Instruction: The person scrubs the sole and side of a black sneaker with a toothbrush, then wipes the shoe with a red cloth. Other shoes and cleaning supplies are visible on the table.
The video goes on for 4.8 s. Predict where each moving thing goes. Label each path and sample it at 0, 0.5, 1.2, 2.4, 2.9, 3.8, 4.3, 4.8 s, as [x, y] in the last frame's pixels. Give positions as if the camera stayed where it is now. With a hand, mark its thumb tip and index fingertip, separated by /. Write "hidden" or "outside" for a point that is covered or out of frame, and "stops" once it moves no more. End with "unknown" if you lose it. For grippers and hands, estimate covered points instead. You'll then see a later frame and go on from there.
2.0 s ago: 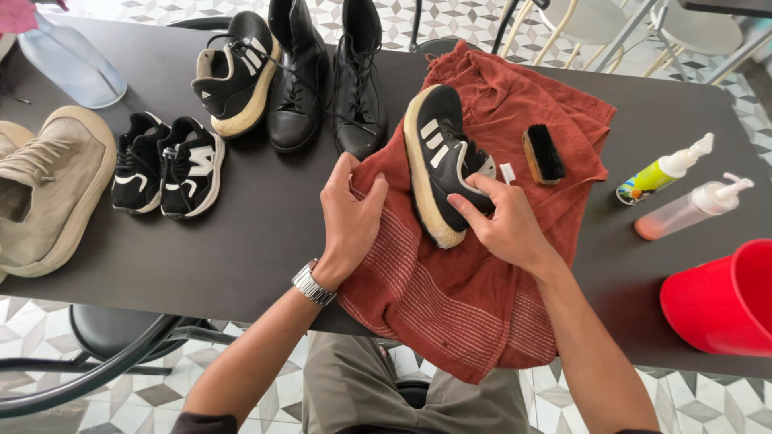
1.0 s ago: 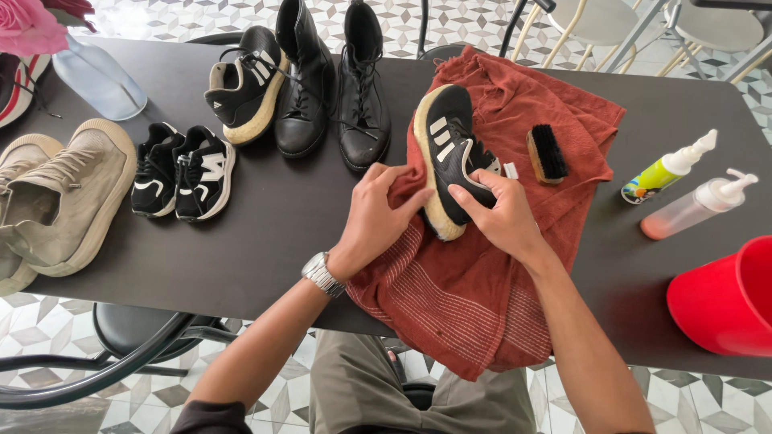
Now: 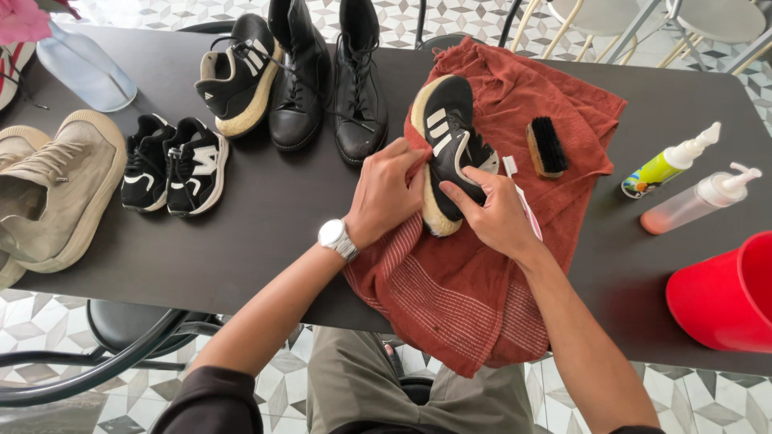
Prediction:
black sneaker with white stripes: [449, 152] [450, 152] [448, 200] [456, 213] [465, 210] [471, 131] [436, 156] [449, 122]
red cloth: [480, 215] [481, 215] [474, 213] [457, 213] [468, 213] [452, 213] stops
left hand: [424, 165]/[431, 159] [413, 187]/[424, 177] [372, 146]/[378, 135] [401, 159]/[412, 139] [422, 170]/[439, 150] [389, 130]/[402, 111] [404, 168]/[417, 149] [380, 154]/[383, 163]
right hand: [444, 185]/[462, 207] [450, 183]/[462, 205] [466, 242]/[484, 257] [455, 245]/[481, 267] [456, 234]/[477, 261] [455, 151]/[491, 182] [425, 173]/[450, 196] [414, 162]/[449, 175]

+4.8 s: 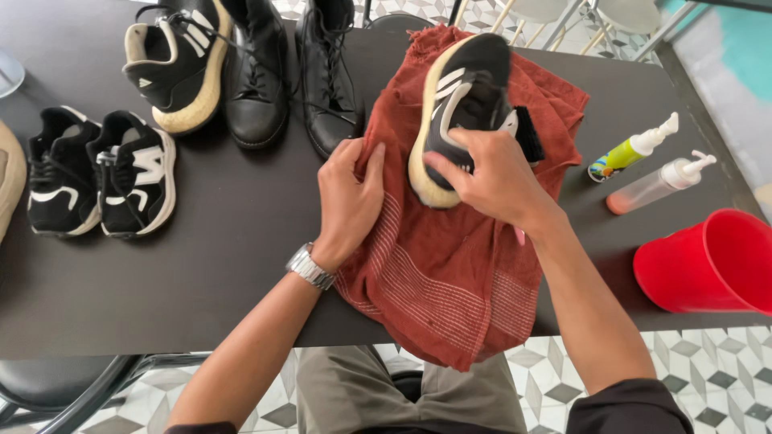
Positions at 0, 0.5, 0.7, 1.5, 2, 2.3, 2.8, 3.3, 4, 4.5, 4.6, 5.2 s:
black sneaker with white stripes: [462, 117] [441, 125] [445, 127] [439, 128] [446, 107] [485, 125] [505, 130] [479, 178] [462, 223] [463, 211] [466, 207] [467, 176]
left hand: [378, 152]/[380, 161] [391, 172]/[389, 183] [394, 166]/[398, 168] [354, 153]/[363, 159] [346, 150]/[356, 150] [370, 149]/[380, 139] [391, 166]/[394, 135] [384, 154]/[390, 128] [369, 154]/[377, 136] [389, 155]/[398, 133] [390, 157]/[399, 136] [371, 151]/[381, 128]
right hand: [423, 160]/[461, 174] [405, 140]/[432, 161] [404, 143]/[427, 165] [398, 162]/[427, 170] [405, 160]/[430, 148] [396, 150]/[420, 144] [403, 114]/[426, 113] [416, 119]/[444, 133] [409, 190]/[429, 181] [411, 164]/[430, 172] [411, 159]/[432, 171] [451, 115]/[466, 138]

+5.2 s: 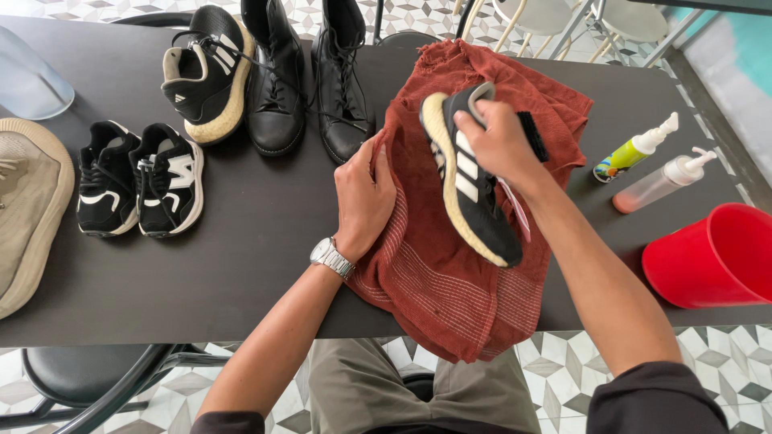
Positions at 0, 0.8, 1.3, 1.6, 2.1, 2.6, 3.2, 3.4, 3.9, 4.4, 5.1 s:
black sneaker with white stripes: [473, 176] [469, 166] [446, 181] [441, 178] [457, 167] [450, 171] [449, 135] [445, 135] [441, 137] [444, 118] [444, 120]
left hand: [381, 151]/[390, 131] [435, 177]/[449, 150] [399, 150]/[396, 163] [390, 143]/[398, 153] [412, 162]/[417, 172] [412, 162]/[414, 157] [398, 174]/[399, 184] [379, 160]/[386, 160] [375, 160]/[381, 161] [394, 178]/[382, 191] [385, 166]/[388, 171]
right hand: [456, 119]/[470, 140] [464, 111]/[459, 129] [421, 143]/[440, 139] [421, 150]/[440, 163] [450, 130]/[462, 154] [426, 152]/[448, 170] [427, 119]/[442, 133] [421, 127]/[438, 133] [415, 144]/[437, 153] [412, 114]/[428, 130] [405, 110]/[428, 125]

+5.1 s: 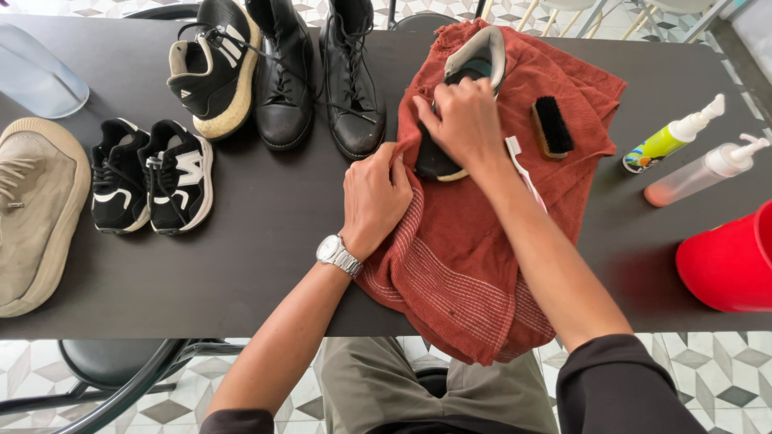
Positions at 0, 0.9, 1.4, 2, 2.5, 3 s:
black sneaker with white stripes: [460, 106] [463, 107] [491, 100] [459, 173] [441, 174] [481, 179]
red cloth: [485, 200] [483, 200] [482, 201] [482, 202] [477, 201] [502, 202]
left hand: [395, 158]/[398, 163] [391, 158]/[376, 182] [379, 138]/[374, 172] [392, 145]/[398, 172] [368, 144]/[369, 141] [418, 130]/[415, 137]
right hand: [417, 97]/[442, 111] [467, 138]/[475, 113] [468, 116]/[484, 100] [438, 136]/[451, 145] [455, 203]/[466, 204] [444, 230]/[463, 211]

